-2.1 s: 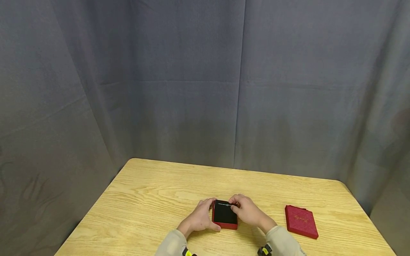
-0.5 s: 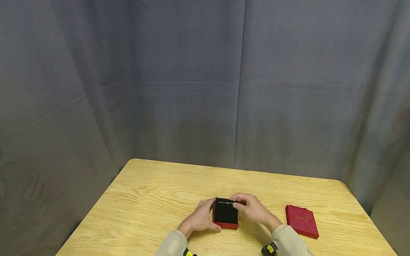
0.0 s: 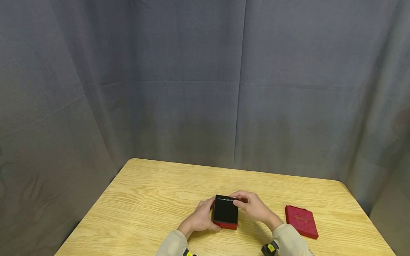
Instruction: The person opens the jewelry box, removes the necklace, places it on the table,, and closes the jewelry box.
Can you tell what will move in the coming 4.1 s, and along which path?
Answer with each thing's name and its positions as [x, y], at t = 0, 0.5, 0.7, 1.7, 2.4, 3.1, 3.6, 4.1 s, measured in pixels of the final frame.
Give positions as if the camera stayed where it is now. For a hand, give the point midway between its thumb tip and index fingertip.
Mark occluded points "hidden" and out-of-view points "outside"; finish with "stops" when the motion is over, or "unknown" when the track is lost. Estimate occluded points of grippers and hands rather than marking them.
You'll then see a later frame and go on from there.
thin silver necklace: [227, 200] [227, 199] [227, 199] [226, 200] [226, 200] [230, 198] [234, 198] [242, 200]
right hand: [231, 195] [231, 195] [231, 194] [230, 194] [231, 196] [235, 192] [238, 190] [242, 186]

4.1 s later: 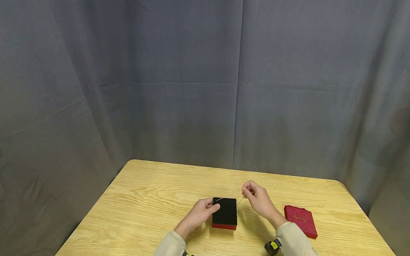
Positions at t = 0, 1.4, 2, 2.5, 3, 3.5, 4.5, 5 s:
black foam insert pad: [224, 211] [223, 211] [222, 211] [222, 211] [222, 212] [223, 215] [224, 219] [224, 220]
thin silver necklace: [241, 200] [253, 195] [257, 191] [254, 194] [252, 196] [253, 193] [255, 194] [256, 194]
right hand: [241, 186] [258, 179] [265, 180] [269, 182] [270, 183] [272, 182] [274, 181] [275, 181]

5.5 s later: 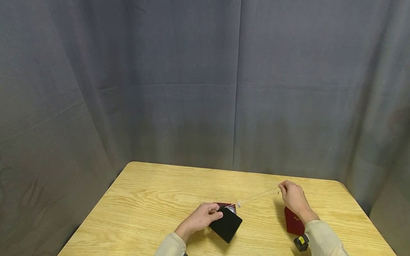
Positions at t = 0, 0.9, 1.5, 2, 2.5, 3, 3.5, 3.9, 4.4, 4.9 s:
black foam insert pad: [226, 223] [227, 226] [221, 219] [222, 216] [222, 214] [222, 215] [223, 214] stops
thin silver necklace: [258, 196] [261, 196] [285, 200] [281, 200] [278, 200] [271, 204] [271, 205] stops
right hand: [276, 183] [278, 182] [288, 183] [267, 190] [251, 194] [241, 195] [240, 195] [239, 196] [234, 197] [230, 200]

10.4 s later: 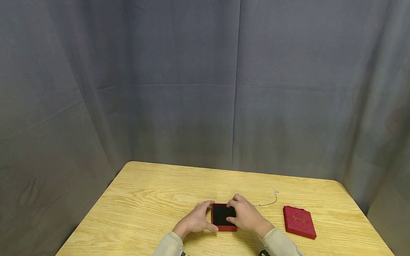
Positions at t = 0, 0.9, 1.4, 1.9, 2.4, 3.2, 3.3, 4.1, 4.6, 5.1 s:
right hand: [226, 208] [225, 212] [225, 212] [228, 208] [242, 207] [265, 207] [267, 207] [283, 214] [290, 215] [294, 217]

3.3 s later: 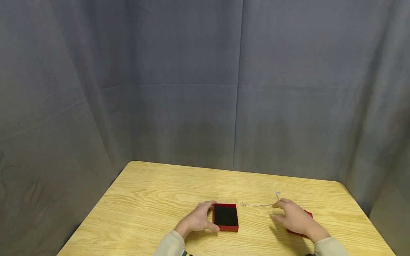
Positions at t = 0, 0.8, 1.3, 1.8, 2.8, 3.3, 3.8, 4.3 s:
red jewelry box lid: [302, 221] [302, 221] [302, 221] [300, 222] [301, 222] [297, 220] [286, 217] [275, 214]
right hand: [269, 208] [285, 214] [291, 216] [295, 217] [298, 219] [294, 218] [284, 215] [274, 212]

